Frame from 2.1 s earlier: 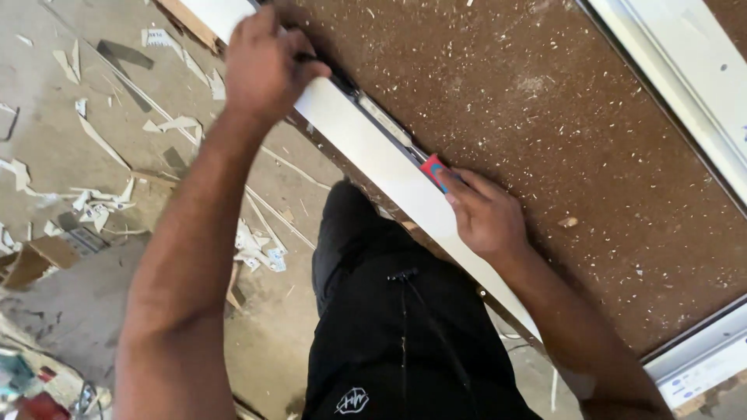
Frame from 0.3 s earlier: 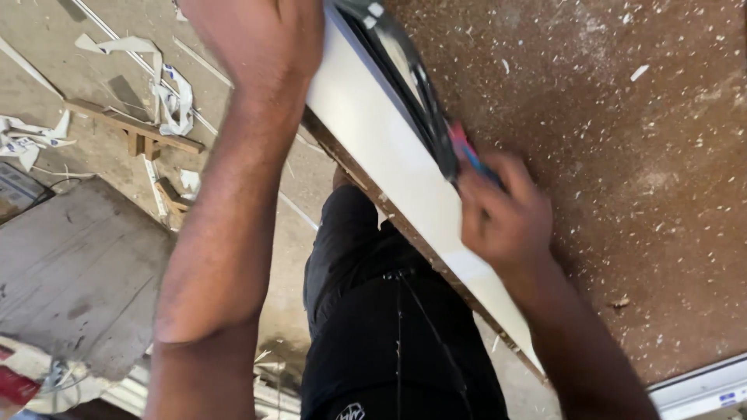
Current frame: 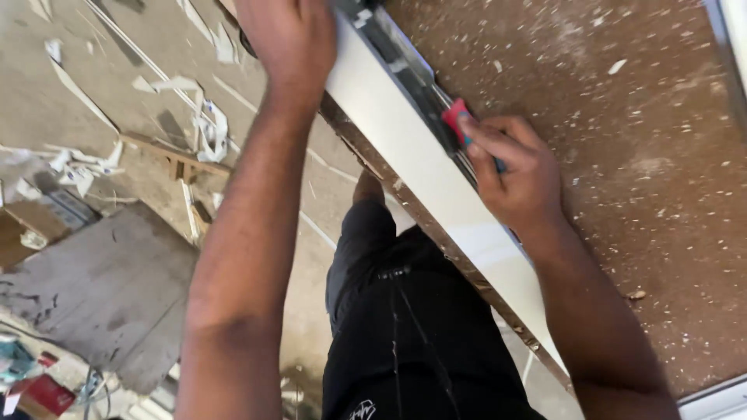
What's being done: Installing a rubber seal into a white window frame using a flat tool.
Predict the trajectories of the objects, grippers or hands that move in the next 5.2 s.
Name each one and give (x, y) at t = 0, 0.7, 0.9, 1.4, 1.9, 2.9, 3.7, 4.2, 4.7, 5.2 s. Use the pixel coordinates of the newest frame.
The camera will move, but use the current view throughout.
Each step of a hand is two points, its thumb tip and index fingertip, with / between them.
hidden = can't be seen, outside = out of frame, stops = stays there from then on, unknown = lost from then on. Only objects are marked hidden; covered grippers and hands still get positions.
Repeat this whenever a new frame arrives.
chisel with red and blue handle: (444, 98) (504, 221) (510, 214) (505, 209) (475, 157) (431, 104) (482, 178) (468, 102) (447, 128) (423, 105)
black rubber seal strip: hidden (358, 112) (333, 80) outside outside outside outside outside outside outside
right hand: (480, 146)/(469, 123) (527, 262)/(528, 238) (525, 258)/(529, 235) (520, 255)/(524, 231) (501, 202)/(497, 176) (460, 154)/(446, 125) (493, 242)/(505, 199) (485, 174)/(492, 131) (469, 182)/(472, 146) (455, 160)/(447, 129)

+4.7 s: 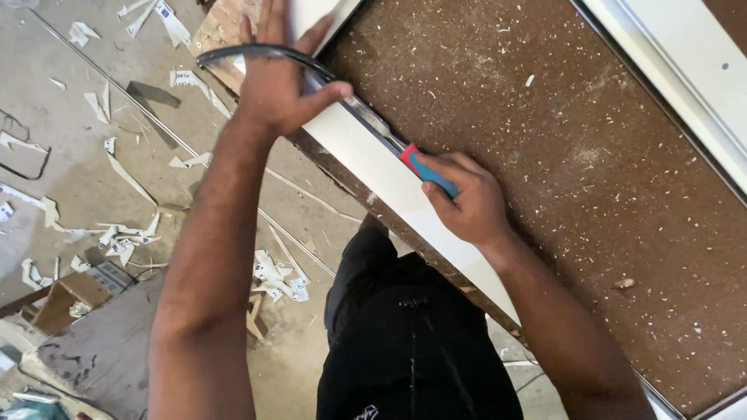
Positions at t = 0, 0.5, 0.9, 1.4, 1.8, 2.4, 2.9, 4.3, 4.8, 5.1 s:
chisel with red and blue handle: (397, 144) (376, 130) (377, 124) (376, 121) (382, 114) (385, 108) (379, 99) (372, 100) (555, 190) (540, 187)
black rubber seal strip: (266, 49) (262, 15) (262, 11) (251, 12) (239, 21) (239, 13) (234, 12) hidden (249, 234) (332, 314)
left hand: (350, 92)/(324, 23) (289, 22)/(291, 41) (279, 17)/(275, 16) (277, 17)/(274, 43) (278, 18)/(277, 29) (273, 10)/(271, 30) (261, 0)/(259, 5) unknown
right hand: (424, 185)/(420, 155) (410, 169)/(399, 145) (412, 162)/(398, 137) (417, 162)/(397, 133) (420, 152)/(402, 126) (422, 145)/(402, 122) (417, 129)/(408, 113) (399, 138)/(392, 111) (561, 245)/(572, 206) (550, 242)/(565, 206)

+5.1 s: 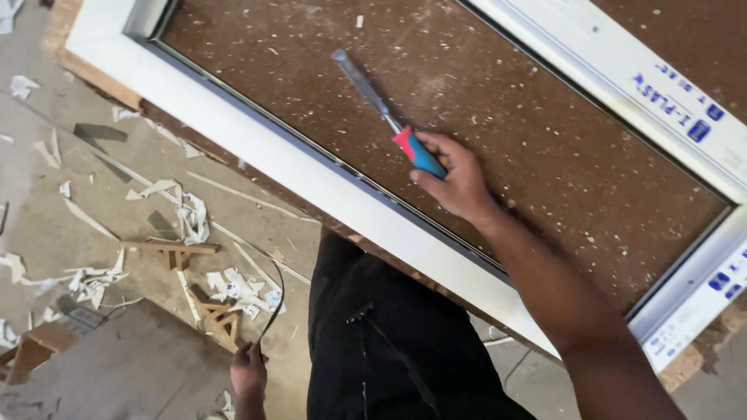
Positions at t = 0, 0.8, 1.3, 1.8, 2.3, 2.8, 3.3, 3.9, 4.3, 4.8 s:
chisel with red and blue handle: (392, 121) (628, 304) outside outside (699, 415) (689, 413) (654, 419) outside (688, 419) (665, 419)
black rubber seal strip: (278, 306) (336, 329) outside hidden hidden hidden hidden hidden hidden hidden
left hand: (256, 340)/(258, 346) (347, 332)/(342, 319) (496, 357)/(502, 347) (603, 338)/(596, 322) (601, 338)/(599, 329) (679, 303)/(687, 293) (651, 286)/(649, 280) (665, 282)/(654, 280) (657, 272)/(649, 271) (670, 270)/(659, 268)
right hand: (416, 174)/(422, 136) (638, 364)/(658, 336) outside outside outside outside outside outside outside outside

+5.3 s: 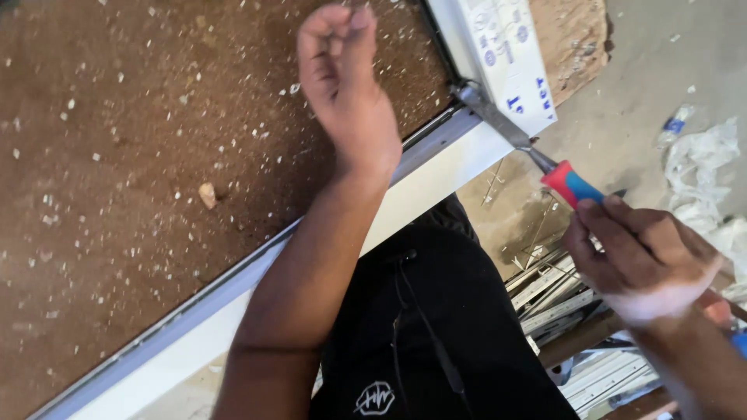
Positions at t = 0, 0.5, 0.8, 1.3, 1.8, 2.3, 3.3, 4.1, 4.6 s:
chisel with red and blue handle: (540, 160) (507, 147) (561, 191) (573, 188) (561, 194) (628, 134) (547, 50) (566, 111) (584, 156)
left hand: (360, 25)/(354, 25) (424, 52)/(411, 50) (447, 102)/(448, 82) (439, 107)/(445, 76) (448, 117)/(443, 93) (476, 122)/(452, 111) (466, 99)/(448, 96) (462, 263)/(454, 252) (427, 107)/(422, 85)
right hand: (584, 216)/(581, 218) (532, 200)/(544, 195) (601, 244)/(619, 230) (628, 227)/(626, 215) (605, 247)/(614, 241) (604, 212)/(637, 164) (534, 55)/(542, 44) (581, 181)/(605, 136) (658, 189)/(637, 155)

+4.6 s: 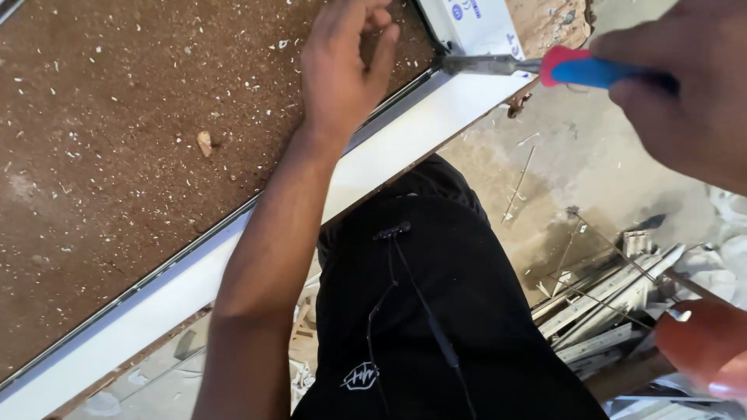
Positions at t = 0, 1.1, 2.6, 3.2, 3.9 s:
chisel with red and blue handle: (539, 66) (548, 39) (509, 17) (471, 46) (368, 109)
left hand: (394, 35)/(384, 6) (371, 151)/(308, 116) (358, 130)/(286, 118) (362, 160)/(264, 141) (362, 160)/(261, 151)
right hand: (613, 90)/(588, 57) (634, 51)/(598, 15) outside (553, 19)/(495, 12) (424, 88)/(376, 83)

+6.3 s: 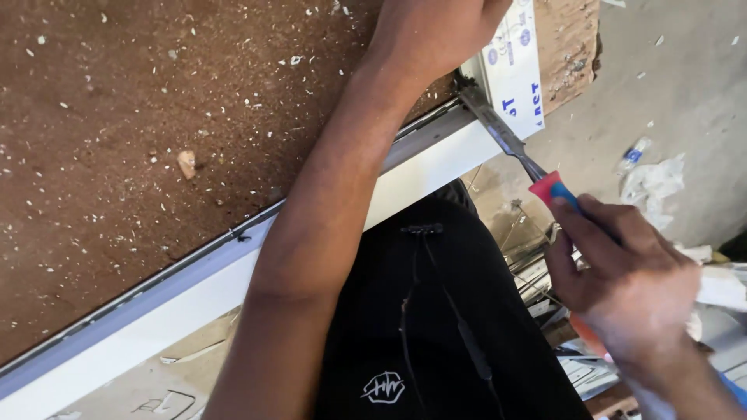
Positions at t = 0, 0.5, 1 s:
chisel with red and blue handle: (532, 169) (507, 152) (537, 151)
right hand: (567, 226)/(564, 200) (526, 210)/(529, 187) (565, 228)/(584, 175)

